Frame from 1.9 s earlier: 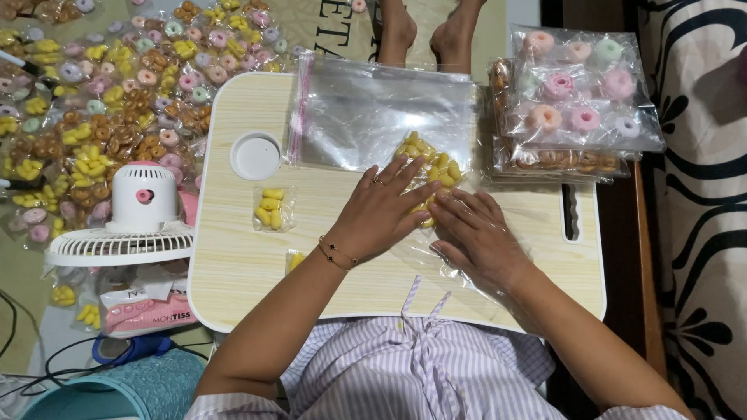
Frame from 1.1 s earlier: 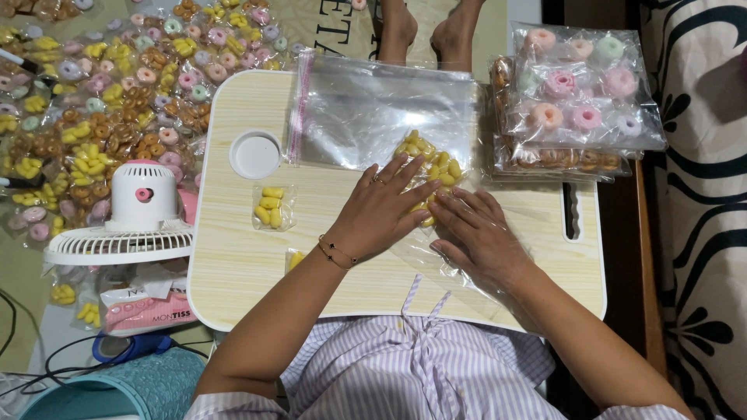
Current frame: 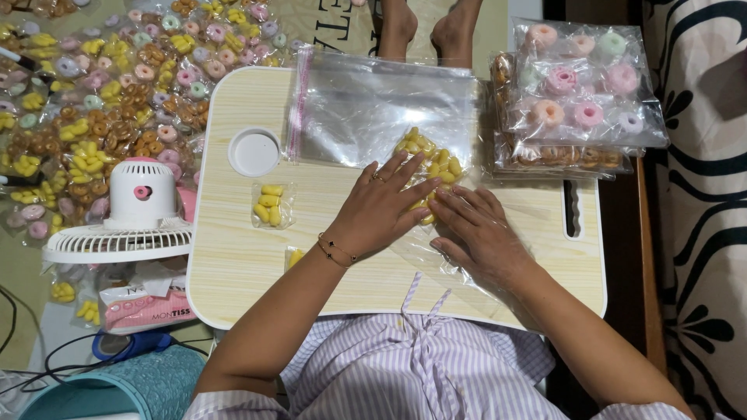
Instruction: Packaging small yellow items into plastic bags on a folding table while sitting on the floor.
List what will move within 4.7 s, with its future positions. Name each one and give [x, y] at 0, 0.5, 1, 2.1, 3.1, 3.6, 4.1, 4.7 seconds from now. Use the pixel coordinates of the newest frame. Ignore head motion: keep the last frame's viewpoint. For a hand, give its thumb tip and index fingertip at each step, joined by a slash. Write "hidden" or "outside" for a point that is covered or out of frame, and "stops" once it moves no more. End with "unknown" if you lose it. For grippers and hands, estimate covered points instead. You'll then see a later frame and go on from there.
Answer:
right hand: [432, 244]/[432, 204] [432, 244]/[431, 205] [432, 244]/[431, 205] [441, 245]/[432, 214] [439, 236]/[442, 189] [439, 238]/[438, 215] [434, 245]/[428, 211] [439, 234]/[438, 209]

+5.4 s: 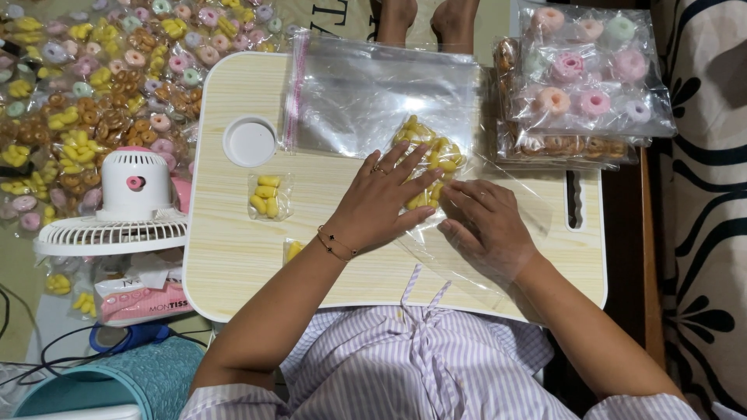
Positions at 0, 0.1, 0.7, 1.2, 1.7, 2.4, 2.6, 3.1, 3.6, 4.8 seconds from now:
small clear packet of yellow pieces: [296, 251] [296, 251] [296, 251] [296, 251] [296, 251] [296, 251] [296, 251] [296, 251] [359, 242] [448, 260]
left hand: [433, 211]/[438, 174] [433, 211]/[438, 174] [433, 211]/[438, 174] [432, 211]/[439, 174] [432, 212]/[439, 175] [431, 208]/[439, 163] [415, 200]/[420, 161] [285, 245]/[282, 239] [364, 252]/[348, 233] [444, 270]/[440, 262]
right hand: [442, 224]/[442, 187] [442, 224]/[443, 186] [443, 224]/[444, 188] [442, 224]/[442, 189] [439, 221]/[443, 188] [559, 270]/[545, 237] [656, 238]/[638, 263] [633, 261]/[631, 296] [554, 270]/[544, 281] [463, 275]/[461, 248]

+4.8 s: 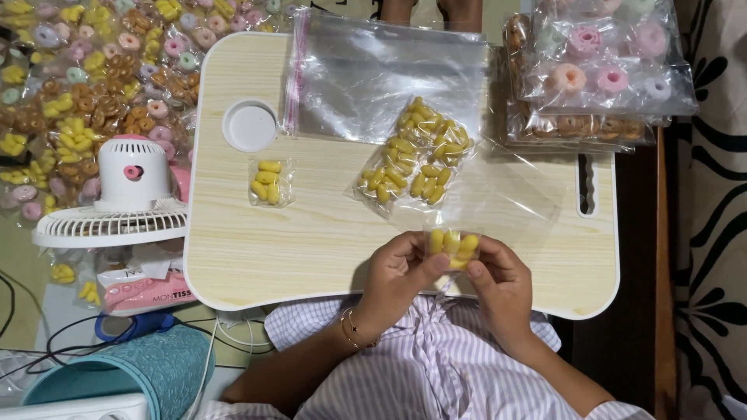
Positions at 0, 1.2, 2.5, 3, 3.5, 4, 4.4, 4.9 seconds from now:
small clear packet of yellow pieces: [452, 247] [459, 251] [456, 256] [455, 255] [456, 256] [457, 257] [466, 254] [607, 216]
left hand: [448, 257]/[443, 249] [455, 266]/[444, 238] [463, 274]/[452, 241] [460, 271]/[451, 245] [460, 271]/[453, 245] [461, 273]/[453, 247] [470, 275]/[460, 239] [483, 259]/[482, 207]
right hand: [467, 262]/[465, 235] [469, 263]/[473, 236] [471, 266]/[465, 251] [463, 273]/[467, 243] [461, 273]/[466, 244] [460, 276]/[463, 248] [468, 272]/[475, 243] [612, 229]/[634, 214]

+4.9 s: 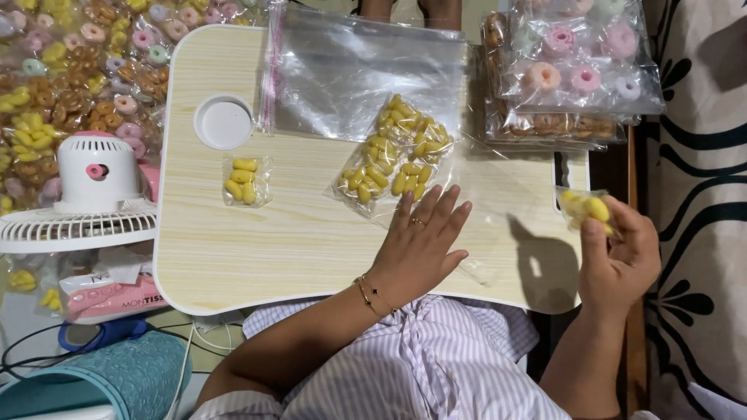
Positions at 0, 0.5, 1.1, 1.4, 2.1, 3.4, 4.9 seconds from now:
small clear packet of yellow pieces: [584, 208] [553, 214] [520, 222] [506, 212] [477, 213] [453, 204] [461, 213]
left hand: [464, 252]/[463, 200] [461, 241]/[461, 202] [469, 240]/[475, 200] [470, 242]/[478, 203] [427, 193]/[421, 152] [403, 172]/[412, 142] unknown
right hand: [589, 220]/[609, 205] [550, 225]/[559, 206] [545, 229]/[537, 215] [509, 233]/[506, 219] [478, 241]/[474, 207] [464, 211]/[462, 186] [450, 193]/[442, 180]

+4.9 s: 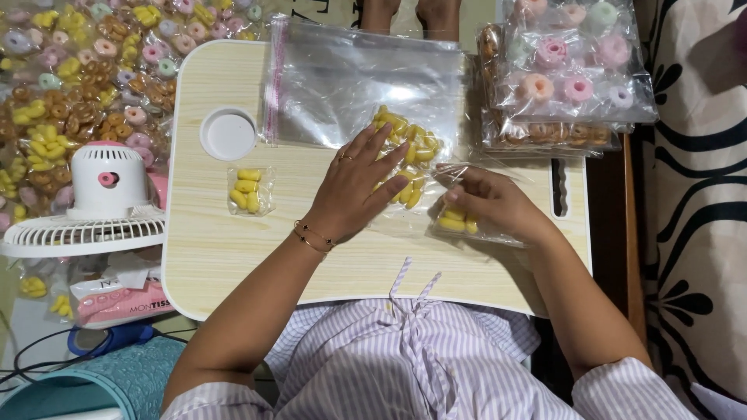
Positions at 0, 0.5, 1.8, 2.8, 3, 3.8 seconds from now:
small clear packet of yellow pieces: [459, 218] [428, 199] [414, 199] [408, 190] stops
right hand: [448, 199]/[440, 186] [450, 207]/[437, 170] [428, 202]/[419, 189] [418, 201]/[413, 187] stops

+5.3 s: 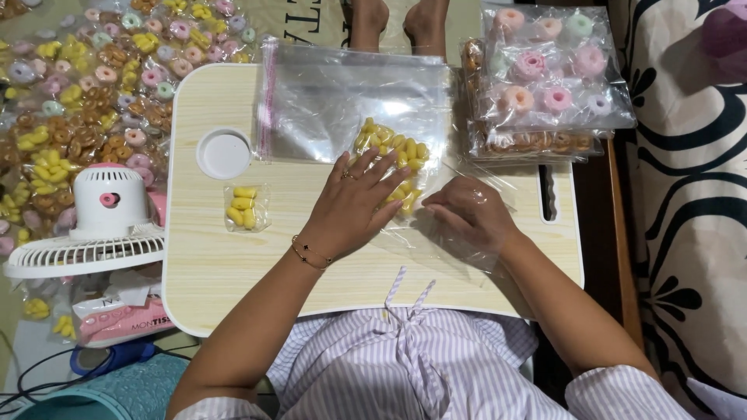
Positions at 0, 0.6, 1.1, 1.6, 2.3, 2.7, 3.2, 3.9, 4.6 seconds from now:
right hand: [431, 210]/[427, 201] [410, 215]/[409, 192] [412, 212]/[411, 203] [418, 207]/[417, 189] [414, 210]/[411, 167] stops

